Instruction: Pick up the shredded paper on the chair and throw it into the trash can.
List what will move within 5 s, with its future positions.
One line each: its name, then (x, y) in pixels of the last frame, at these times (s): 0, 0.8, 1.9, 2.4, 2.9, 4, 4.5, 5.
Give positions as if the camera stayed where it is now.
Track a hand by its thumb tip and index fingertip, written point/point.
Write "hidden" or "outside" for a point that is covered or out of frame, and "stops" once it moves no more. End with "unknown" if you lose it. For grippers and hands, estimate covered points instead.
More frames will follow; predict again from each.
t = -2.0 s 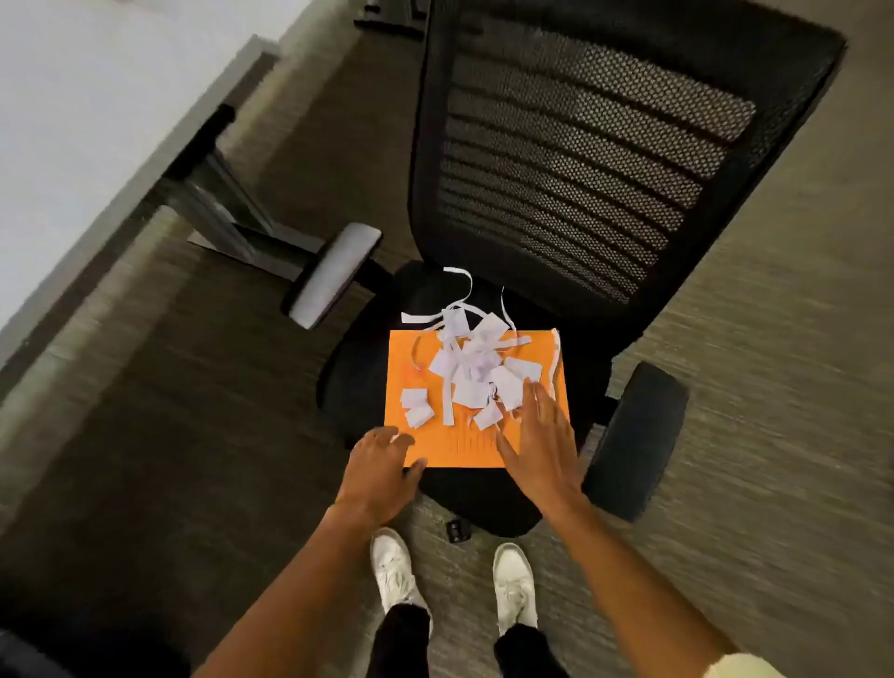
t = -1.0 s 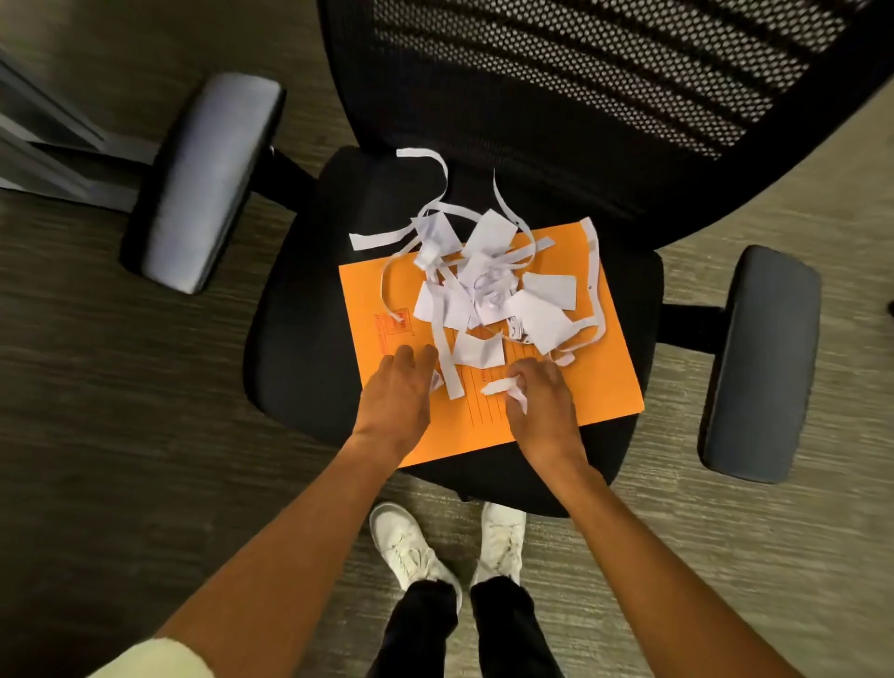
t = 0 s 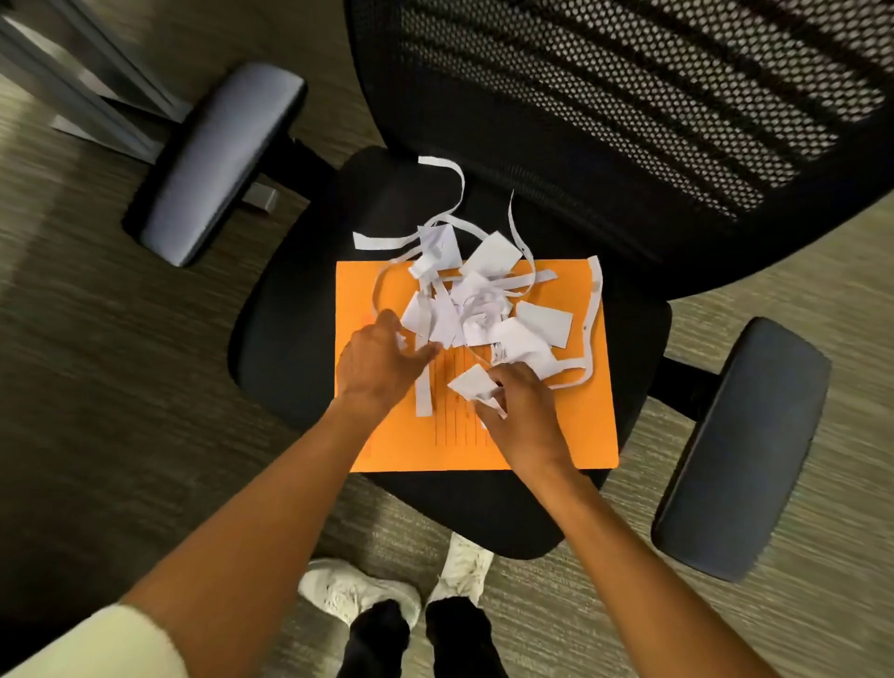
paper strip with small scraps: (405, 350) (329, 389) outside outside outside outside hidden hidden
bunch of white paper scraps: (479, 387) (522, 358) (181, 444) outside outside outside outside hidden
left hand: (440, 339)/(401, 324) (337, 382)/(330, 390) outside outside outside outside outside/(26, 552) (275, 409)/(261, 377)
right hand: (476, 397)/(482, 368) (515, 355)/(528, 356) (9, 561)/(48, 517) outside outside outside (115, 537)/(144, 487) (457, 356)/(511, 317)

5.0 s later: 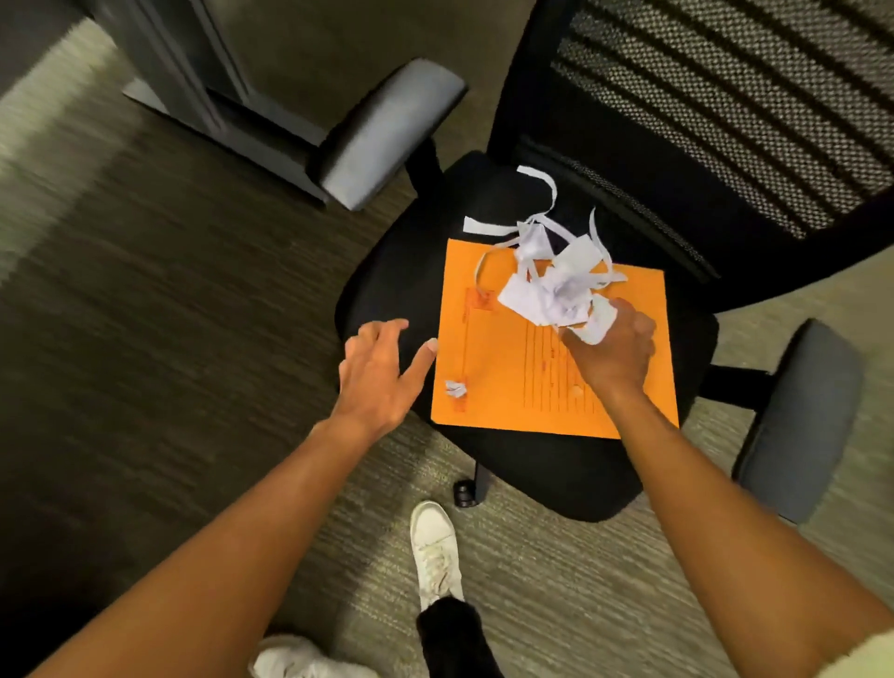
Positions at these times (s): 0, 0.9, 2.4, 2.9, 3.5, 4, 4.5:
bunch of paper strips and scraps: (594, 317) (631, 315) (631, 337) (664, 326) (445, 324) outside outside
crumpled wad of paper scraps: (549, 295) (561, 306) (568, 314) (547, 293) (345, 341) (13, 616) outside
left hand: (432, 341)/(405, 319) (538, 307)/(551, 278) (569, 332)/(556, 284) (550, 294)/(546, 283) (351, 346)/(355, 352) (21, 608)/(30, 591) outside
right hand: (565, 326)/(612, 300) (607, 323)/(607, 308) (605, 331)/(612, 329) (642, 305)/(644, 314) (458, 293)/(464, 307) (70, 520)/(89, 510) outside

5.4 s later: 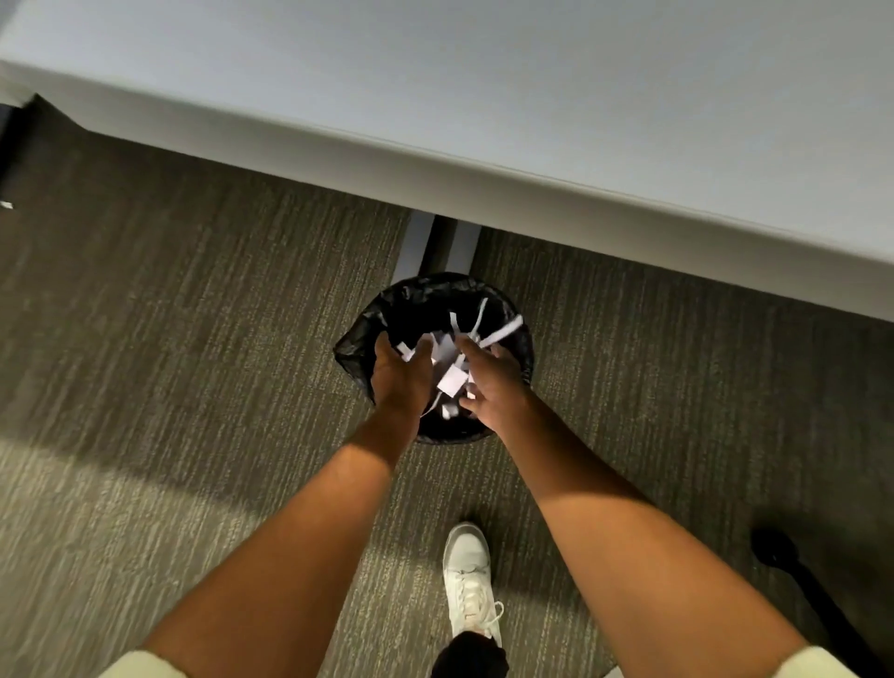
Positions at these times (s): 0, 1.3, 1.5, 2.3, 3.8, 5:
bunch of paper strips and scraps: (461, 366) (612, 449) stops
left hand: (428, 334)/(392, 332) outside outside outside outside outside
right hand: (457, 331)/(471, 341) outside outside outside outside outside

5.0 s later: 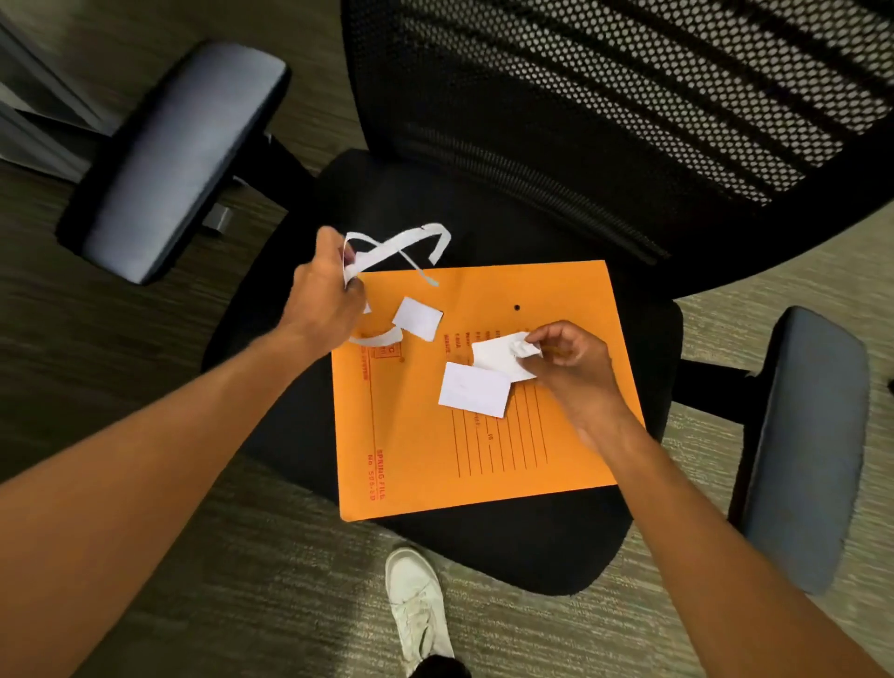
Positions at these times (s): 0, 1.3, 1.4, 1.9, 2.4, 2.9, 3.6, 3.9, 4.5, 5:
bunch of curled paper strips: (380, 257) (421, 305) (410, 303) (404, 347) (405, 364) (361, 381) (186, 506) outside outside outside
bunch of white paper squares: (503, 358) (511, 381) (548, 375) (562, 430) (537, 403) (537, 358) (290, 532) outside outside outside
left hand: (352, 276)/(350, 256) (421, 328)/(413, 300) (410, 320)/(405, 301) (395, 355)/(403, 346) (397, 381)/(406, 371) (346, 394)/(357, 392) (189, 511)/(188, 541) outside outside outside
right hand: (518, 357)/(525, 341) (492, 376)/(508, 356) (532, 361)/(544, 342) (521, 430)/(530, 414) (513, 405)/(526, 400) (506, 359)/(514, 347) (252, 468)/(255, 477) outside outside outside

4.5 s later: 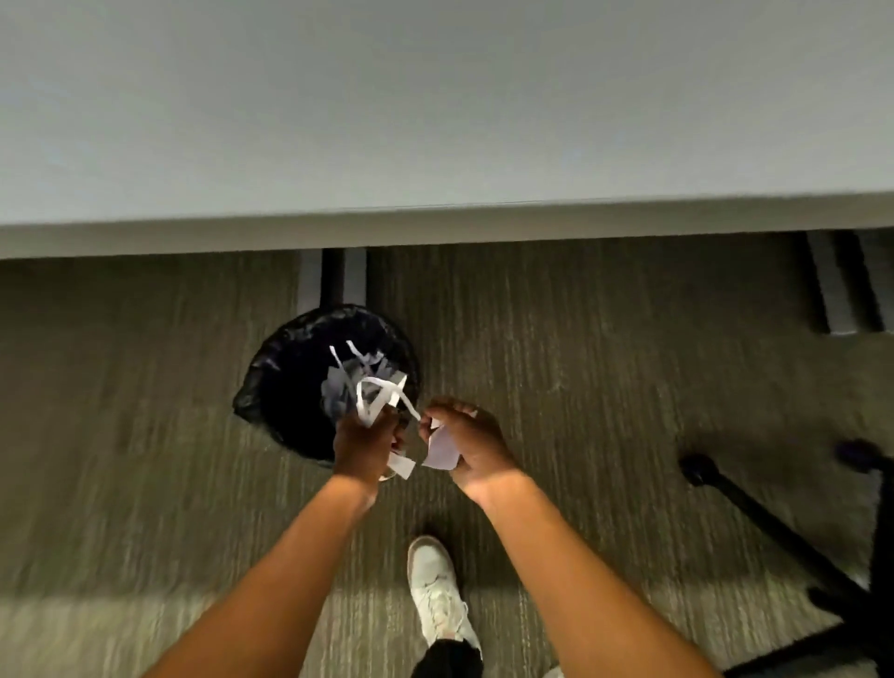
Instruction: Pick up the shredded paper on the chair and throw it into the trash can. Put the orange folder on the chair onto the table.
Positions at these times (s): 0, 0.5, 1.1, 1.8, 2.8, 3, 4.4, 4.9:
bunch of curled paper strips: (380, 397) (266, 391) (296, 392) (308, 388) hidden hidden hidden hidden
bunch of white paper squares: (443, 446) (312, 407) (310, 373) (354, 379) hidden hidden hidden hidden
left hand: (398, 414)/(400, 423) (302, 400)/(301, 407) (255, 330)/(292, 351) (339, 329)/(351, 348) outside outside outside unknown
right hand: (424, 417)/(428, 412) (299, 378)/(300, 382) (349, 330)/(313, 344) (435, 360)/(423, 361) outside outside outside unknown

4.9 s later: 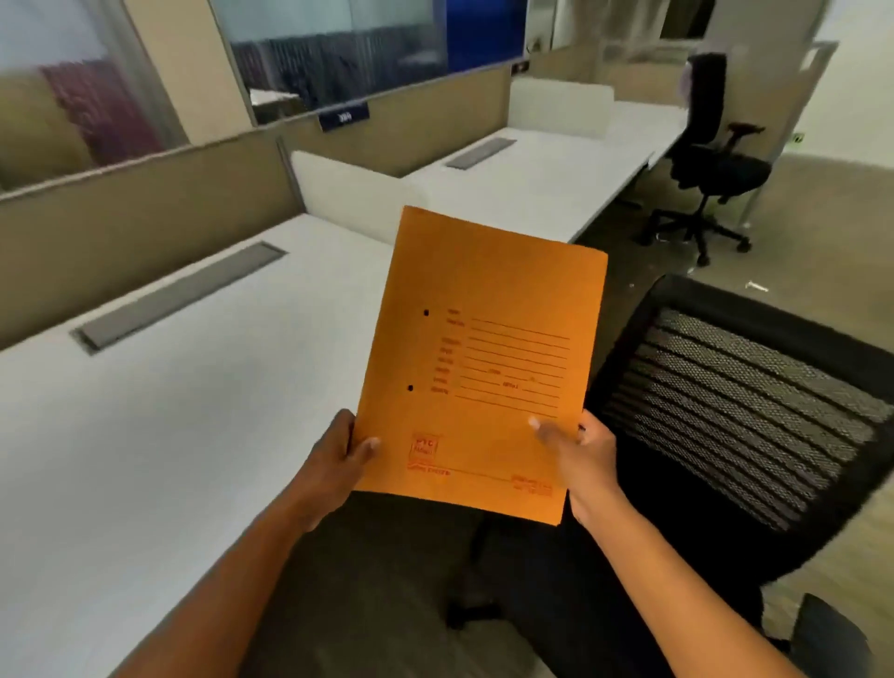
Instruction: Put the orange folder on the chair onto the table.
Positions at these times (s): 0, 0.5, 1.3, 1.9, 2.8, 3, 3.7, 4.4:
orange folder: (482, 363) outside hidden hidden outside outside outside outside
left hand: (385, 429)/(376, 429) outside unknown
right hand: (532, 416)/(547, 405) (66, 273)/(133, 251) unknown

